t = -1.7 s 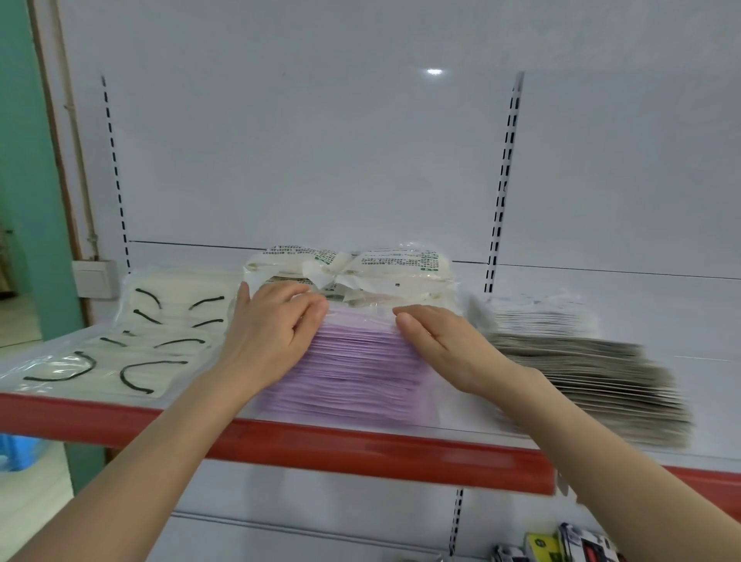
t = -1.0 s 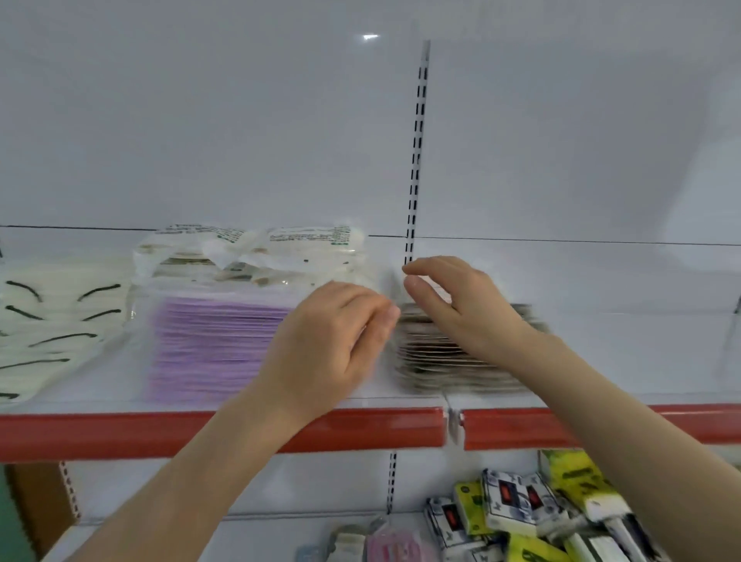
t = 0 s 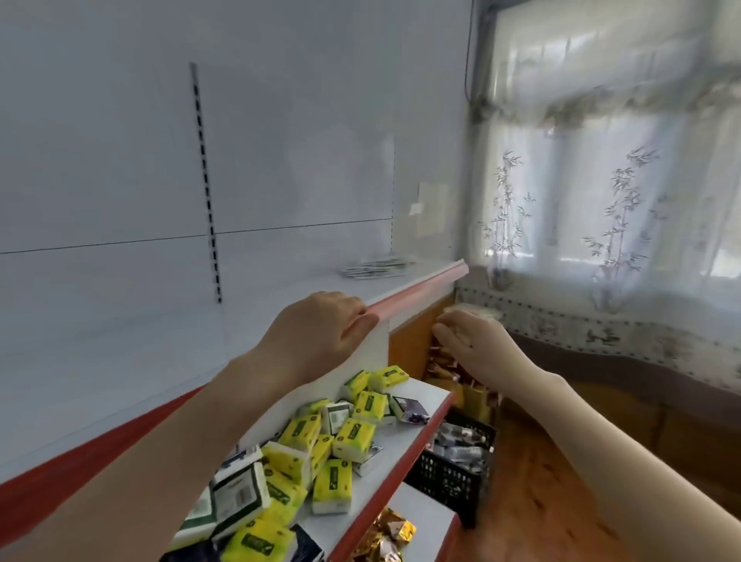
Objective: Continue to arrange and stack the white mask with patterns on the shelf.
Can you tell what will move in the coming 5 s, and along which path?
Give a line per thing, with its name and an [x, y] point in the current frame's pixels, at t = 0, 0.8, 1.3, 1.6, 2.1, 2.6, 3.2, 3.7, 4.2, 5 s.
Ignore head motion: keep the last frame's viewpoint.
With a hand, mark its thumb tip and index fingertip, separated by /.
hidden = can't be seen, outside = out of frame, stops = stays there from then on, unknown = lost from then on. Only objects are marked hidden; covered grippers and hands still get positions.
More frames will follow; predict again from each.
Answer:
bundle of white patterned masks: [376, 268] [376, 268] [376, 268] [378, 260] [388, 252] [369, 254] [368, 264] [330, 263] [324, 263] [323, 263]
left hand: [383, 312]/[368, 313] [393, 234]/[383, 237] [386, 238]/[375, 244] [382, 244]/[371, 252] [380, 246]/[374, 256] [362, 231]/[364, 251] [372, 263]/[351, 259] [328, 263]/[322, 255] [322, 264]/[320, 255] [321, 263]/[319, 256]
right hand: [436, 324]/[435, 325] [424, 253]/[423, 243] [399, 263]/[392, 248] [392, 266]/[384, 257] [400, 246]/[395, 253] [393, 263]/[381, 262] [376, 254]/[380, 246] [364, 250]/[361, 255] [359, 269]/[360, 274] [379, 281]/[374, 275]

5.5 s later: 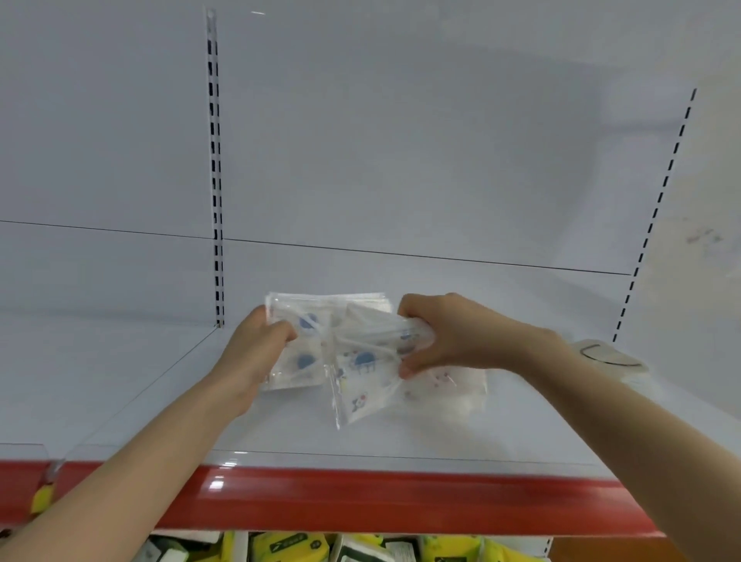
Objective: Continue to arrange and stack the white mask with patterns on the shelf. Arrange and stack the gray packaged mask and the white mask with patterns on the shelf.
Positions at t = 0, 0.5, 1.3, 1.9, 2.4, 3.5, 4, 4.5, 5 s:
bundle of white patterned masks: [353, 351] [363, 357] [337, 365] [212, 316] outside outside outside outside outside
left hand: [288, 331]/[299, 324] [323, 363]/[330, 334] [312, 374]/[308, 352] [158, 318]/[155, 307] outside outside outside outside outside
right hand: [395, 370]/[405, 336] [393, 303]/[415, 270] [411, 293]/[400, 320] [291, 303]/[297, 296] outside outside outside outside outside

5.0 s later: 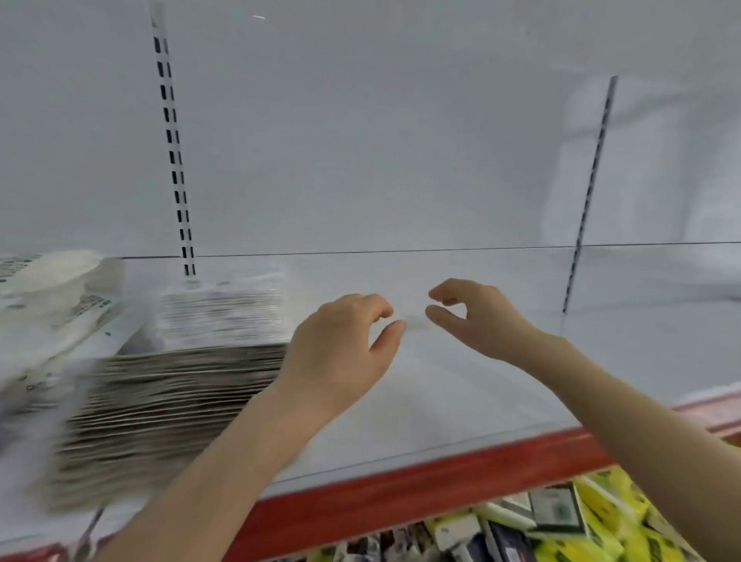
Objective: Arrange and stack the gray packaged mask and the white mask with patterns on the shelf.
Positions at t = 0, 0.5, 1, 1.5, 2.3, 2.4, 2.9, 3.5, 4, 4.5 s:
left hand: [402, 315]/[394, 303] outside outside outside outside outside outside outside outside outside
right hand: [427, 305]/[427, 291] outside outside outside outside outside outside outside outside outside

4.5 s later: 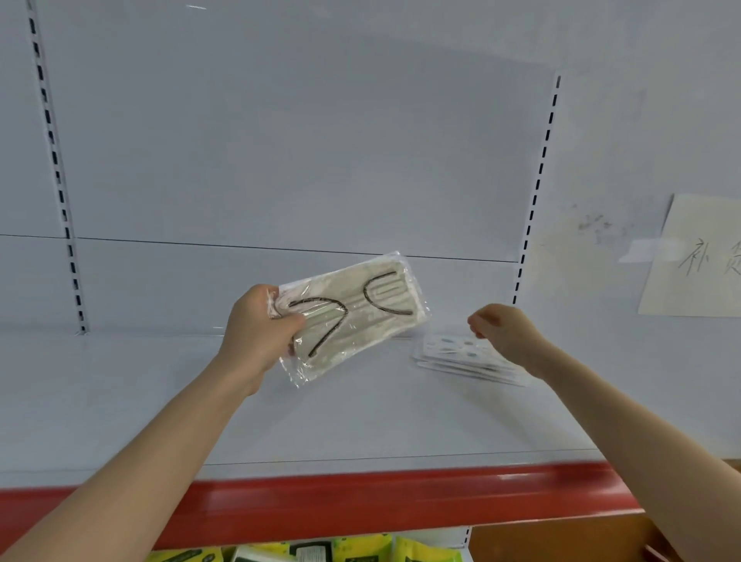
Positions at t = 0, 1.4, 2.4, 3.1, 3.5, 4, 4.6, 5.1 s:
gray packaged masks with black loops: [350, 315] [339, 323] [315, 318] [329, 342] [329, 344] [325, 329] outside hidden
stack of white masks with blue patterns: [468, 358] [466, 400] [444, 362] [440, 375] [463, 300] [459, 318] [93, 300] hidden
left hand: [300, 319]/[298, 300] [298, 314]/[263, 266] [274, 307]/[248, 259] [291, 335]/[269, 297] [280, 336]/[274, 314] [273, 333]/[269, 313] outside unknown
right hand: [473, 318]/[472, 331] [457, 406]/[469, 382] [442, 357]/[455, 336] [443, 374]/[446, 357] [458, 318]/[451, 302] [454, 335]/[447, 323] [168, 308]/[165, 304] outside

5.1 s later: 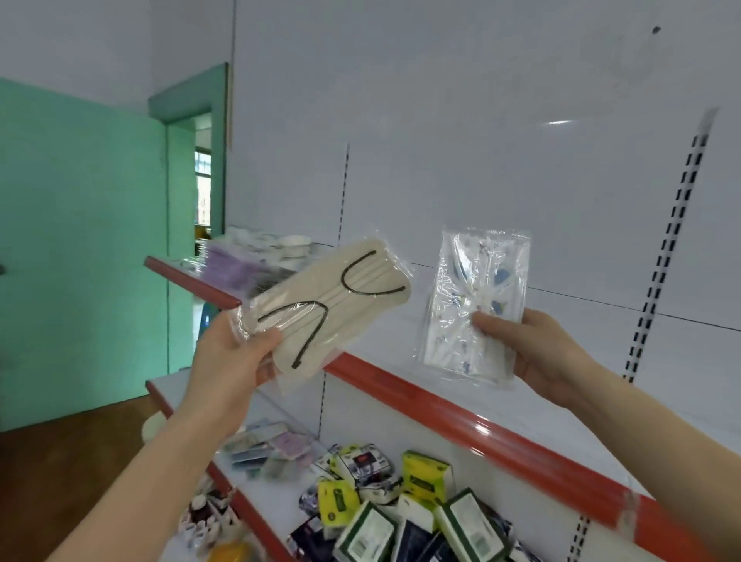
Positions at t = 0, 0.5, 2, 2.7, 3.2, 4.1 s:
gray packaged masks with black loops: [328, 309] [240, 257] [277, 217] [305, 229] [301, 268] [303, 277]
stack of white masks with blue patterns: [477, 306] [356, 249] [348, 260] [318, 249] stops
left hand: [279, 328]/[271, 310] [208, 269]/[200, 255] [265, 226]/[258, 219] [287, 232]/[287, 226] [275, 242]/[294, 254] [286, 263]/[288, 264]
right hand: [473, 318]/[472, 316] [353, 254]/[351, 252] [349, 252]/[352, 251] [336, 225]/[336, 225] [331, 276]/[329, 277] [325, 268]/[343, 282]

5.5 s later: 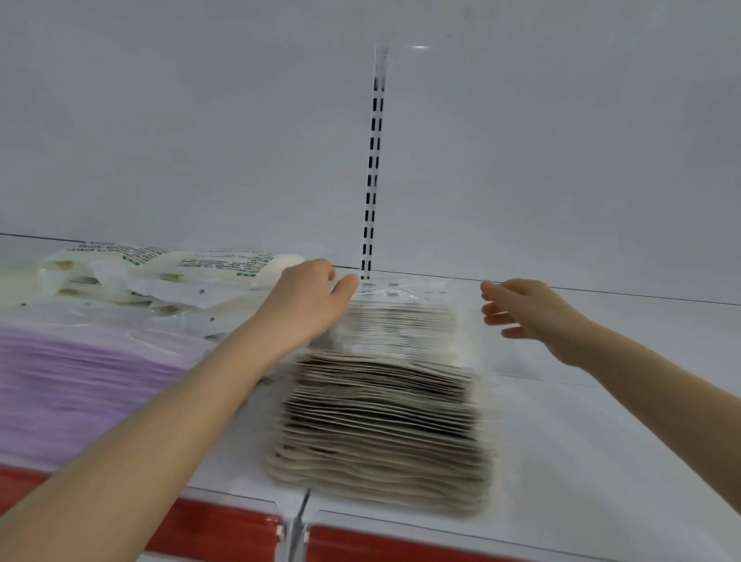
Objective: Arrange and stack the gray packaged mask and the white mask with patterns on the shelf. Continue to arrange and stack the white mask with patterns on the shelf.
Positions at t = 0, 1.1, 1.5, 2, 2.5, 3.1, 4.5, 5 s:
stack of white masks with blue patterns: [401, 292] [410, 291] [409, 291] [399, 278] [453, 235] [728, 386] outside outside
left hand: [354, 270]/[337, 292] [361, 289]/[348, 288] [365, 284]/[350, 284] [363, 272]/[342, 245] [403, 238]/[377, 204] [653, 411]/[660, 369] outside outside
right hand: [480, 282]/[477, 301] [454, 272]/[455, 298] [451, 276]/[452, 298] [456, 281]/[452, 302] [518, 235]/[500, 268] outside outside outside

